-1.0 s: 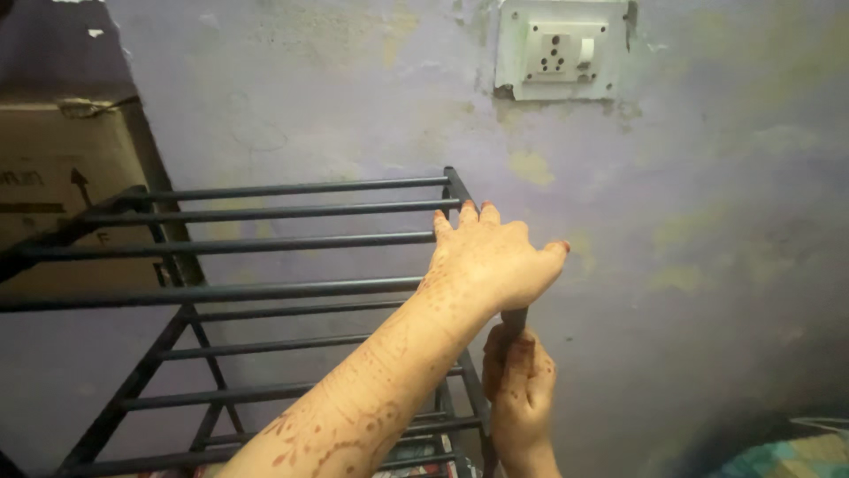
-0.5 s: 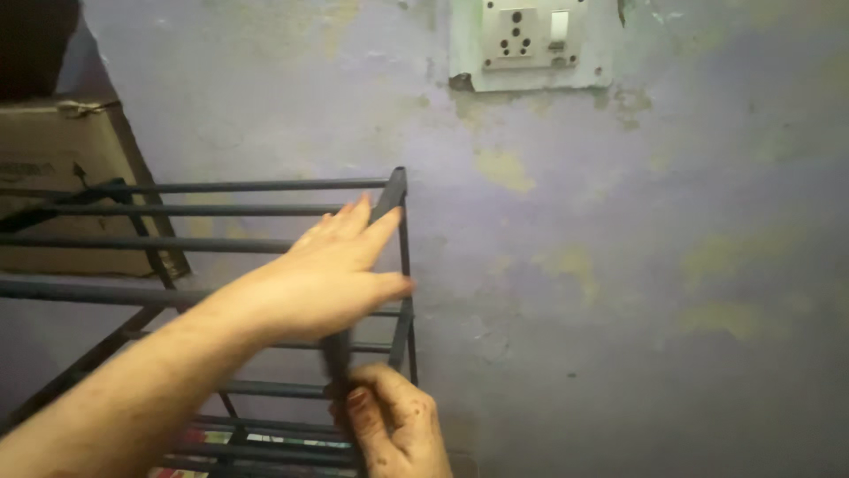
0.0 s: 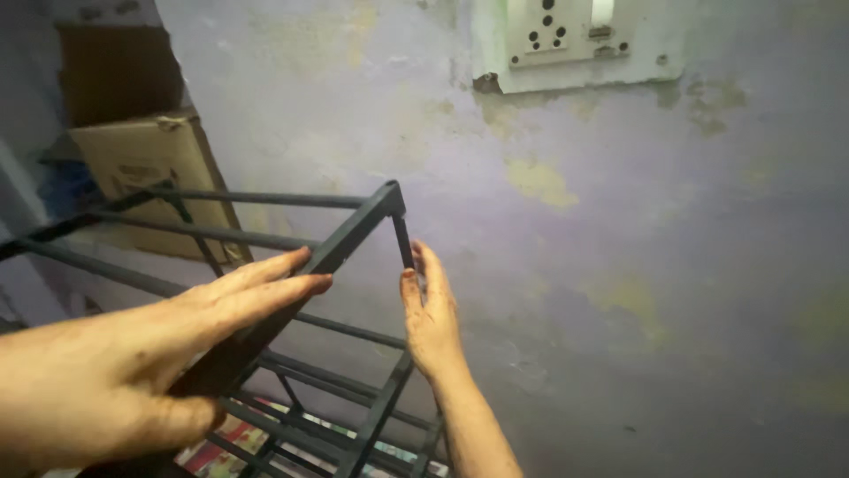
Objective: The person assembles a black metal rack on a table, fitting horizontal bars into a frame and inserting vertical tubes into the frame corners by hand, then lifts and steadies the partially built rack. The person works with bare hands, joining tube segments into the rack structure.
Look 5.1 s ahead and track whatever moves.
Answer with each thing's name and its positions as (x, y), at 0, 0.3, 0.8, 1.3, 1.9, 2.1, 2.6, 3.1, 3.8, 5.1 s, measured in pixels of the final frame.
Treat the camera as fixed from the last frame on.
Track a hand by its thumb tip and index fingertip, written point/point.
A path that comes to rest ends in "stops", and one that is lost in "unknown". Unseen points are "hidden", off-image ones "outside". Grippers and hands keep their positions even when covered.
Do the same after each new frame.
black metal rack: (265, 325) (229, 348) (223, 331) (221, 342) (240, 350) (257, 348) (291, 338) (125, 393) (217, 388) (5, 318)
left hand: (196, 411)/(298, 294) (313, 289)/(331, 196) (378, 190)/(355, 225) (375, 199)/(355, 221) (396, 211)/(382, 236) (413, 209)/(403, 231) (454, 181)/(435, 189) (332, 271)/(351, 241) (248, 306)/(254, 269) (42, 319)/(37, 270)
right hand: (409, 269)/(419, 244) (373, 257)/(364, 246) (364, 257)/(360, 248) (373, 258)/(365, 250) (383, 254)/(373, 253) (403, 251)/(388, 255) (431, 273)/(424, 281) (267, 309)/(290, 237) (331, 326)/(364, 273) (84, 305)/(70, 246)

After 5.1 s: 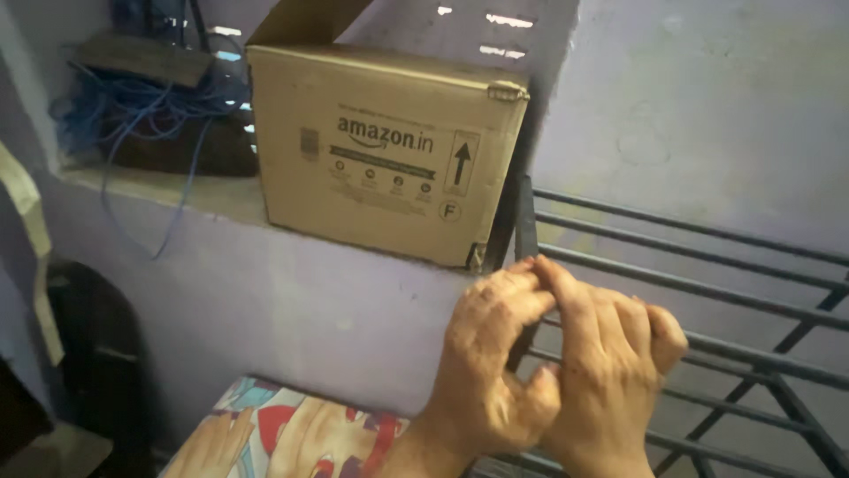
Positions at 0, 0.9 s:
black metal rack: (677, 385) (660, 325)
left hand: (556, 365)/(547, 296) (553, 197)/(547, 198)
right hand: (532, 337)/(550, 260) (511, 352)/(575, 292)

